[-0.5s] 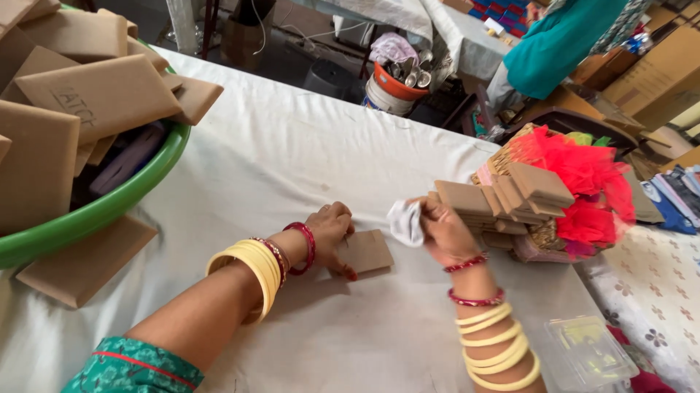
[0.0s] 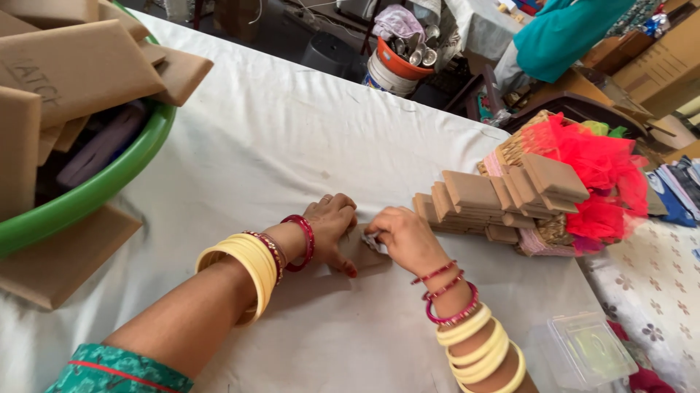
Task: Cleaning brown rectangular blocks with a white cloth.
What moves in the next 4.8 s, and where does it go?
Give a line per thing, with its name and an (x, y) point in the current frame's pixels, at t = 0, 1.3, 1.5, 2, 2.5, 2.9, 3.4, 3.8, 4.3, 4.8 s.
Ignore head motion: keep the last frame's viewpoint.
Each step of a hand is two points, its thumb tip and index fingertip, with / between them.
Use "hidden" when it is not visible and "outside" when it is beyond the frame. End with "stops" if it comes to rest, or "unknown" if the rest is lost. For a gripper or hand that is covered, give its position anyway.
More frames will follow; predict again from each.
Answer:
small brown rectangular block: (365, 251) (372, 262) (361, 259) (363, 262) (364, 263) (365, 263) (366, 260) (369, 258) (376, 264) (363, 234)
white cloth: (375, 240) (391, 226) (371, 266) (356, 229) (348, 256) (363, 223) (386, 254) (380, 223) (490, 208) (629, 238)
left hand: (351, 276)/(349, 226) (343, 277)/(358, 226) (339, 276)/(358, 222) (340, 281)/(364, 204) (336, 287)/(366, 200) (336, 290)/(364, 196) (339, 287)/(355, 236) (343, 283)/(356, 231) (362, 287)/(366, 251) (361, 226)/(360, 196)
right hand: (381, 233)/(370, 231) (394, 222)/(388, 213) (371, 263)/(364, 257) (370, 225)/(358, 219) (358, 249)/(345, 247) (370, 219)/(365, 208) (390, 248)/(385, 245) (387, 218)/(379, 216) (510, 193)/(500, 186) (668, 232)/(640, 234)

